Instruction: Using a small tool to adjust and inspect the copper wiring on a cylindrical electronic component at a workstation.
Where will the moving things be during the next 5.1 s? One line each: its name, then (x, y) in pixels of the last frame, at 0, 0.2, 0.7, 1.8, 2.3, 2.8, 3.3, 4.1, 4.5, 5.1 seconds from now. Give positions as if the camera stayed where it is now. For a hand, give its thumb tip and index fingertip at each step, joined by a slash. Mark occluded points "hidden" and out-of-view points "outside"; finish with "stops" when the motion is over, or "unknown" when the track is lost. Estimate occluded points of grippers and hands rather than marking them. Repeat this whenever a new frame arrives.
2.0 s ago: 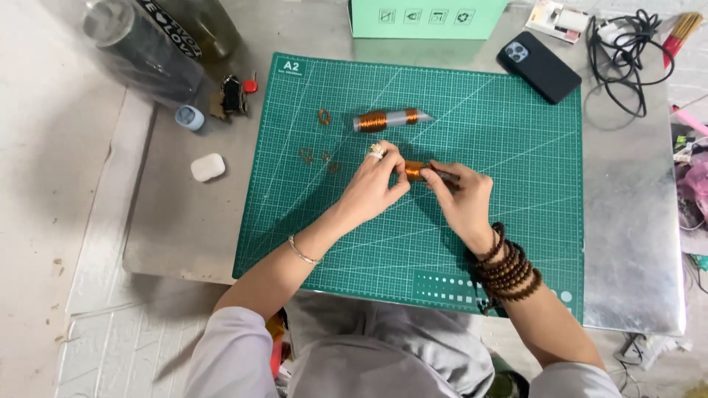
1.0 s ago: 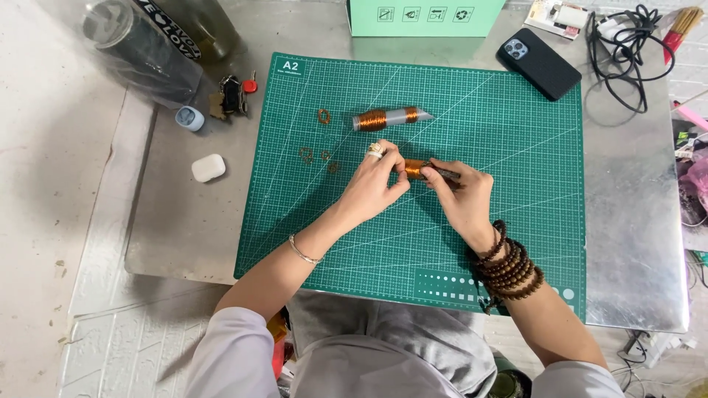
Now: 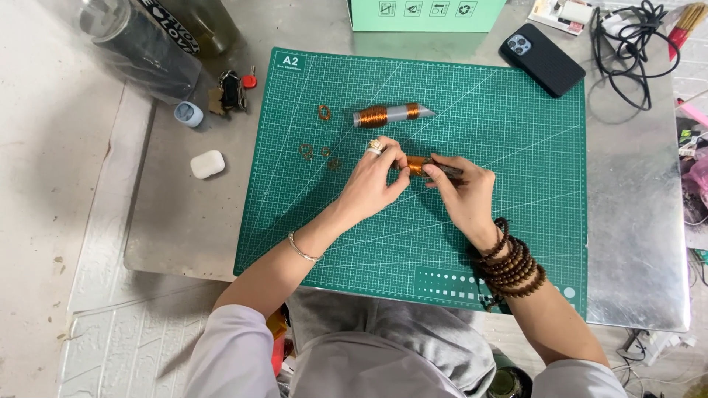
left hand: (405, 172)/(400, 171) (404, 170)/(401, 171) (404, 172)/(404, 160) (409, 168)/(418, 152) (412, 170)/(418, 153) (414, 177)/(415, 155) (405, 177)/(410, 155) (401, 166)/(401, 166) stops

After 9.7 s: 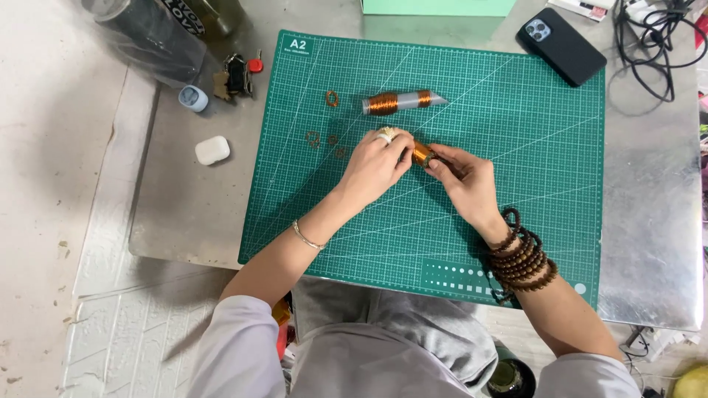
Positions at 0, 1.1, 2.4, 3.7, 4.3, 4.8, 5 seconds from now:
left hand: (410, 149)/(410, 152) (401, 149)/(411, 144) (409, 157)/(409, 158) (405, 153)/(407, 159) (420, 165)/(422, 158) (415, 167)/(411, 169) (414, 167)/(415, 160)
right hand: (429, 161)/(429, 146) (443, 151)/(434, 145) (443, 148)/(430, 147) stops

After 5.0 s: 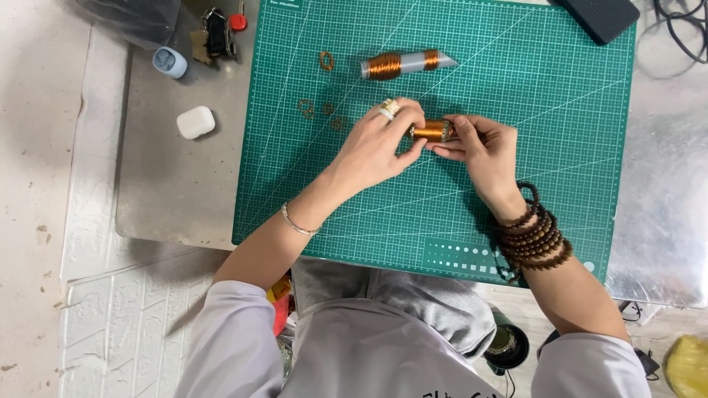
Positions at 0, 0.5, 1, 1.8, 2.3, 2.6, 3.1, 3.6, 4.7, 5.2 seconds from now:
left hand: (419, 139)/(420, 132) (412, 134)/(414, 135) (419, 134)/(419, 134) (420, 135)/(417, 134) (421, 134)/(416, 139) (421, 138)/(410, 144) (417, 138)/(410, 140) (418, 137)/(416, 139) (416, 144)/(413, 149) (406, 150)/(401, 149)
right hand: (459, 118)/(441, 119) (466, 118)/(447, 120) (454, 124)/(443, 125) (447, 124)/(438, 132) (431, 136)/(438, 128) (426, 146)/(437, 126) (425, 151)/(435, 126) (424, 150)/(434, 130) stops

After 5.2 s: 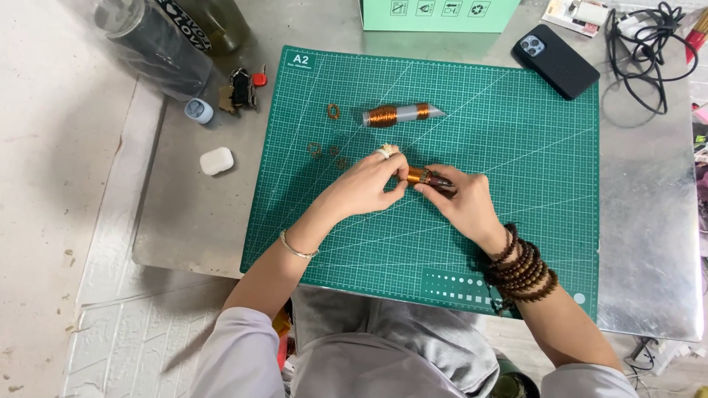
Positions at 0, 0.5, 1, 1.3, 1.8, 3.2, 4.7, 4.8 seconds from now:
left hand: (402, 186)/(398, 185) (403, 184)/(398, 182) (402, 186)/(398, 184) (406, 180)/(399, 183) (410, 181)/(406, 185) (417, 177)/(418, 179) stops
right hand: (419, 187)/(426, 171) (419, 187)/(424, 172) (419, 187)/(422, 170) (420, 187)/(424, 171) (418, 191)/(420, 169) (431, 178)/(433, 159) stops

